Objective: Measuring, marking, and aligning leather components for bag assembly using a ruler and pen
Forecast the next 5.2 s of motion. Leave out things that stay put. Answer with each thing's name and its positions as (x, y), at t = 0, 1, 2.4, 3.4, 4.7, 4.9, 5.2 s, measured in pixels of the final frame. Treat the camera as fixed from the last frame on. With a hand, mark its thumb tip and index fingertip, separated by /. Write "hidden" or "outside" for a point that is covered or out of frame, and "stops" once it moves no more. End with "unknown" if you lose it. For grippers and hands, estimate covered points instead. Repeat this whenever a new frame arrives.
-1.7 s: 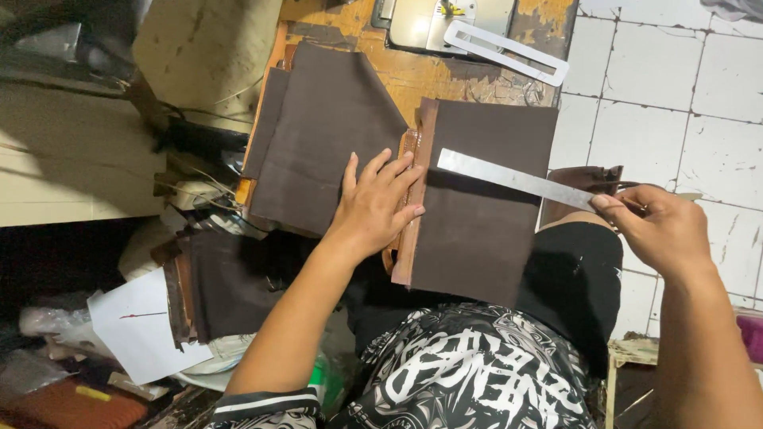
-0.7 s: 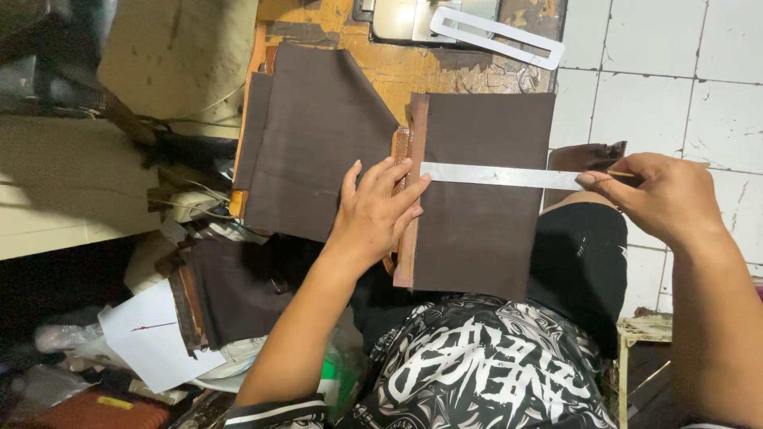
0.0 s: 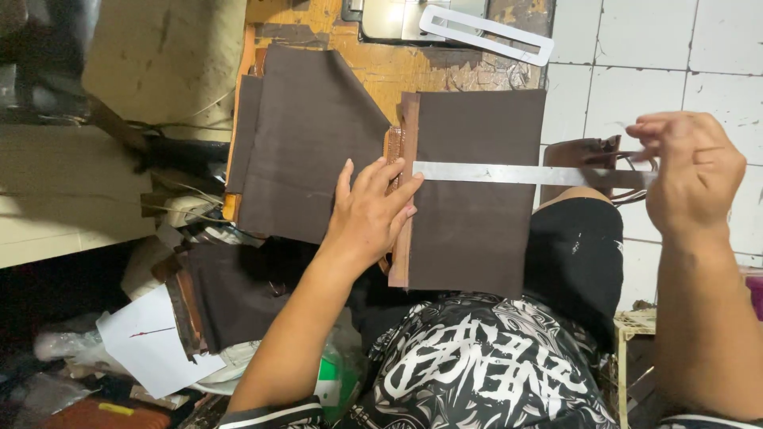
steel ruler: (534, 175) (549, 177) (547, 175) (568, 132) (619, 126) (575, 136) (481, 145)
thin gold pen: hidden (484, 153) (481, 153) hidden hidden hidden (517, 143)
dark brown fabric panel with leather trim: (463, 191) (463, 191) (463, 191) (464, 198) (462, 200) (468, 204) (456, 210)
left hand: (409, 206)/(418, 179) (412, 210)/(420, 179) (412, 210)/(419, 177) (414, 205)/(395, 177) (440, 151)/(454, 117) (458, 205)/(454, 168) (467, 246)/(444, 185)
right hand: (679, 116)/(638, 131) (457, 163)/(459, 156) (456, 165)/(456, 157) (588, 171)/(592, 169) (619, 177)/(646, 166) (586, 176)/(605, 166) (504, 160)/(509, 130)

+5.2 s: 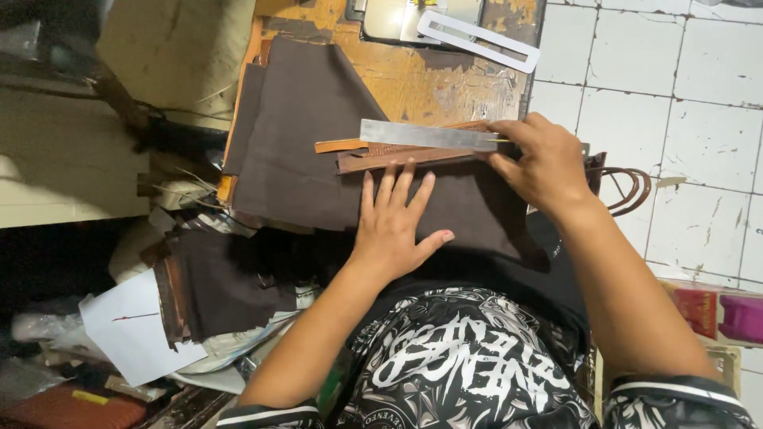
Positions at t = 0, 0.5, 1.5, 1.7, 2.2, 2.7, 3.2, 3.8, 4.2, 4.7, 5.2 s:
steel ruler: (467, 141) (471, 133) (460, 186) (460, 187) stops
thin gold pen: (501, 141) (506, 134) (493, 186) (560, 164) (565, 177) (564, 176) (561, 177) (560, 177) (561, 176) (560, 176) (583, 154)
left hand: (449, 235)/(430, 176) (434, 233)/(413, 176) (436, 257)/(406, 202) (437, 257)/(406, 201) (437, 255)/(406, 201) (437, 253)/(407, 203) (437, 253)/(407, 202) (437, 252)/(407, 202) (438, 252)/(407, 202) (445, 248)/(409, 198) (452, 274)/(428, 195)
right hand: (489, 156)/(494, 128) (493, 152)/(498, 125) (488, 199)/(487, 172) (538, 175)/(554, 152) (550, 187)/(558, 175) (549, 185)/(556, 175) (548, 186)/(556, 178) (548, 186)/(555, 178) (547, 185)/(554, 178) (546, 186)/(554, 178) (585, 157)/(584, 161)

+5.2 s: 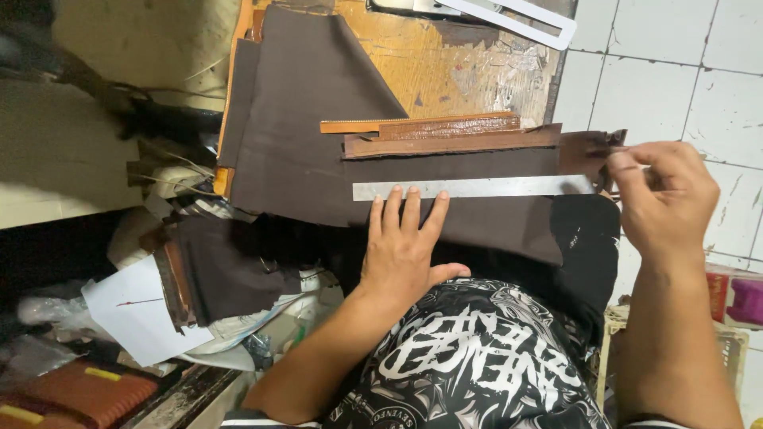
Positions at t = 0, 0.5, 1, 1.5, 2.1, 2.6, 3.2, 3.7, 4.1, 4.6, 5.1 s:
steel ruler: (476, 188) (509, 187) (496, 187) (436, 189) (475, 187) (484, 191) (519, 177) (717, 119) (674, 104) (636, 112) (606, 118)
thin gold pen: (620, 149) (426, 178) (407, 175) (465, 179) (531, 173) (558, 175) hidden hidden hidden hidden hidden
dark brown fabric panel with leather trim: (458, 200) (458, 200) (458, 200) (458, 200) (458, 200) (458, 200) (486, 211) (501, 200) (464, 219) (277, 265) (190, 274)
left hand: (468, 275)/(445, 194) (459, 276)/(441, 198) (455, 276)/(439, 201) (457, 276)/(441, 198) (461, 277)/(449, 191) (463, 238)/(429, 176) (444, 156)/(435, 153) (439, 170)/(434, 170) (404, 229)/(427, 214) (218, 310)/(215, 295) (176, 281)/(155, 275)
right hand: (622, 153)/(621, 157) (401, 184)/(392, 180) (382, 183)/(380, 176) (440, 184)/(441, 177) (509, 178)/(512, 173) (535, 202)/(559, 169) (581, 215)/(591, 213) (672, 205)/(655, 215) (638, 195)/(635, 207) (629, 161)/(623, 163) (612, 168)/(617, 169)

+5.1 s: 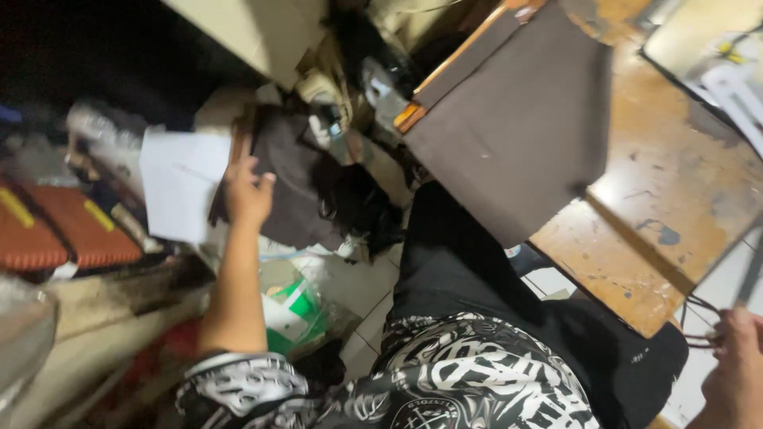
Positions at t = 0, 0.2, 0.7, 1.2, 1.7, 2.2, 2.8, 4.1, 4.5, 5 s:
steel ruler: (756, 268) (733, 241) (734, 266) outside outside outside outside outside outside outside
dark brown fabric panel with leather trim: (286, 179) (304, 176) stops
dark brown fabric panel with leather trim: (519, 119) (519, 119) (514, 118) (637, 221) (748, 275) (705, 268) (727, 208) outside (689, 248) (633, 243)
left hand: (269, 177)/(256, 160) (368, 154)/(363, 139) (458, 72)/(448, 69) (592, 183)/(596, 142) (754, 211)/(753, 189) (701, 238)/(740, 187) (736, 152)/(752, 122) outside (674, 217)/(660, 198) (592, 195)/(595, 179)
right hand: (736, 314)/(735, 317) (730, 309)/(726, 315) (733, 343)/(731, 344) (748, 355)/(740, 357) outside/(760, 380) outside/(761, 376) outside/(758, 378) outside (731, 359)/(738, 364) (675, 299)/(672, 305)

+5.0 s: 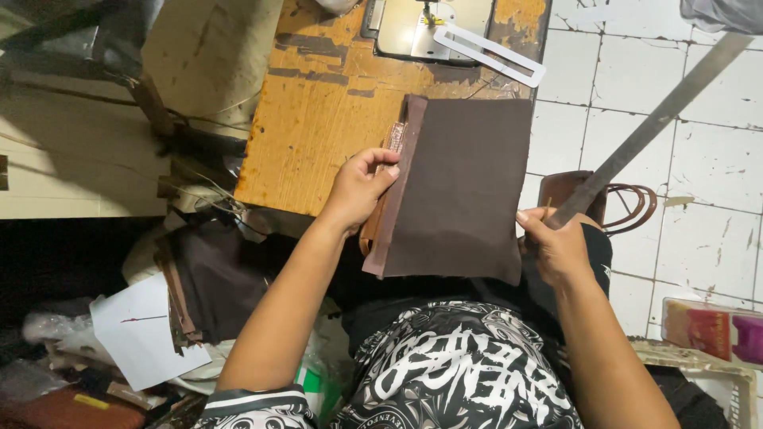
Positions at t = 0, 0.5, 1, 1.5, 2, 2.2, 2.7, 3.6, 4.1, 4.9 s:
steel ruler: (644, 137) (652, 127) (663, 151) (658, 150) (659, 121) (626, 82) (640, 98) (503, 169) (503, 169) (496, 158)
thin gold pen: hidden hidden hidden hidden hidden hidden (567, 157) (592, 153) (587, 150) (583, 141)
left hand: (397, 171)/(395, 157) (383, 182)/(384, 160) (379, 184)/(381, 159) (383, 186)/(393, 162) (387, 204)/(393, 157) stops
right hand: (512, 211)/(519, 216) (515, 208)/(525, 215) (536, 211)/(547, 214) (545, 221)/(552, 232) (563, 171)/(563, 179) (529, 158)/(531, 167) (534, 161)/(539, 170) (555, 163)/(578, 177) (549, 163)/(574, 175) (610, 111)/(569, 125)

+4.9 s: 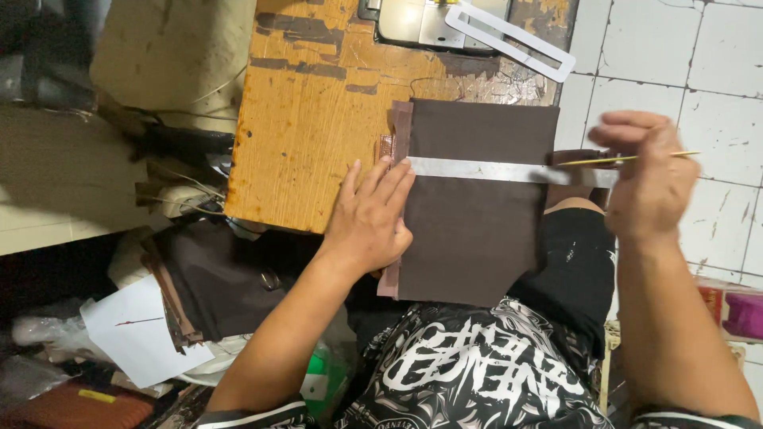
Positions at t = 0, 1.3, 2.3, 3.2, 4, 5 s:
steel ruler: (522, 173) (531, 173) (534, 174) (528, 175) (529, 173) (659, 124)
thin gold pen: (626, 158) (470, 152) (469, 151) (600, 159) (589, 164) (718, 190)
dark brown fabric panel with leather trim: (467, 200) (467, 200) (467, 200) (467, 200) (467, 200) (472, 230)
left hand: (397, 223)/(411, 172) (401, 227)/(420, 176) (404, 228)/(424, 176) (405, 225)/(423, 175) (405, 223)/(425, 174) (428, 227)/(436, 191)
right hand: (664, 129)/(608, 137) (451, 158)/(448, 151) (452, 157)/(448, 151) (573, 171)/(592, 158) (567, 173)/(582, 168) (690, 184)/(687, 192)

